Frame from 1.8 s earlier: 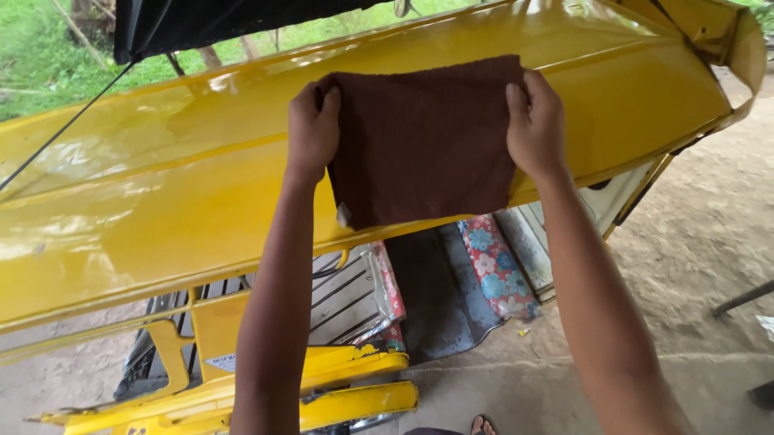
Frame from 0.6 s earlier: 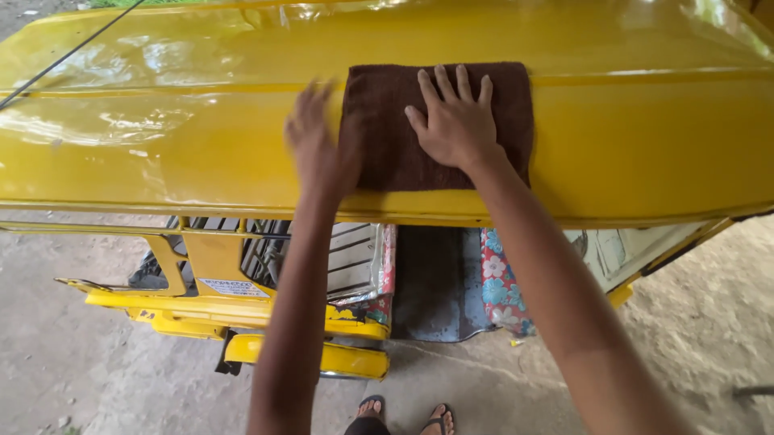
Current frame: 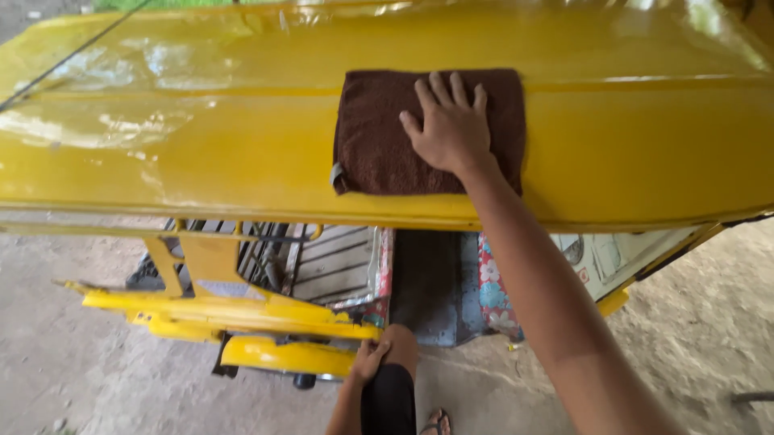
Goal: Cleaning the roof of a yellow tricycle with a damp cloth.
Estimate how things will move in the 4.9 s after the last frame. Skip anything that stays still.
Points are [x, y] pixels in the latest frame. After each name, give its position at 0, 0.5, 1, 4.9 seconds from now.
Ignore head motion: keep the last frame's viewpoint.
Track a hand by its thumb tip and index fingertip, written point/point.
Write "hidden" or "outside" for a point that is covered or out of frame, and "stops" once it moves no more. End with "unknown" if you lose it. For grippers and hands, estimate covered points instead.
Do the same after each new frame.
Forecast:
brown cloth: [429, 132] [432, 130] [440, 131] outside
left hand: [389, 339]/[378, 337] [389, 367]/[380, 358] [376, 310]/[376, 289] outside

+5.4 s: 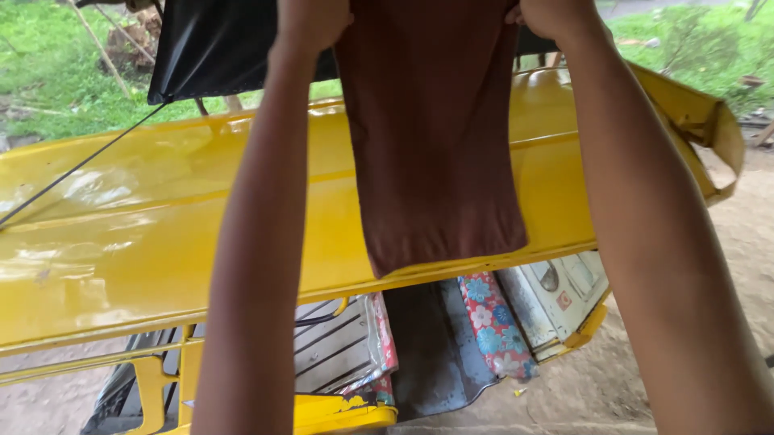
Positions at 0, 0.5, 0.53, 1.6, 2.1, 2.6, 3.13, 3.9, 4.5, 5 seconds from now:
brown cloth: [433, 121] [427, 151] [427, 159] [416, 202] [419, 199] [427, 191] [428, 191] [423, 150] [419, 204] [401, 194]

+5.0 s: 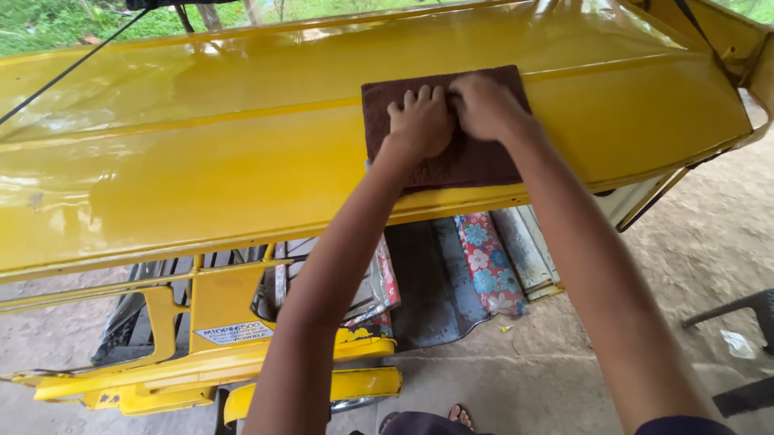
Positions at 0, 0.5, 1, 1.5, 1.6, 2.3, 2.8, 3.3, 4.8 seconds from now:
brown cloth: [445, 129] [442, 115] [434, 94] [413, 57] [405, 47] [366, 11] [391, 27] [413, 66] [405, 54]
left hand: [445, 116]/[436, 93] [442, 104]/[430, 74] [431, 79]/[422, 62] [415, 45]/[404, 28] [408, 34]/[398, 17] [370, 3]/outside [392, 17]/outside [413, 57]/[406, 40] [407, 47]/[396, 29]
right hand: [454, 96]/[454, 85] [446, 92]/[446, 72] [437, 72]/[436, 60] [416, 39]/[414, 24] [409, 30]/[407, 14] outside [393, 8]/outside [415, 50]/[416, 34] [406, 38]/[408, 22]

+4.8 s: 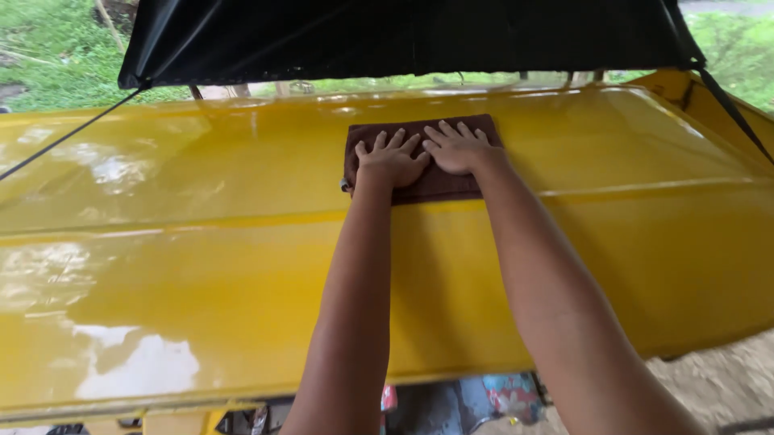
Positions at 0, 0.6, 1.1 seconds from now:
brown cloth: [423, 160] [410, 137] [410, 182]
left hand: [427, 157]/[415, 133] [414, 133]/[401, 114] [414, 179]/[402, 154]
right hand: [426, 144]/[428, 124] [410, 122]/[411, 104] [412, 165]/[414, 145]

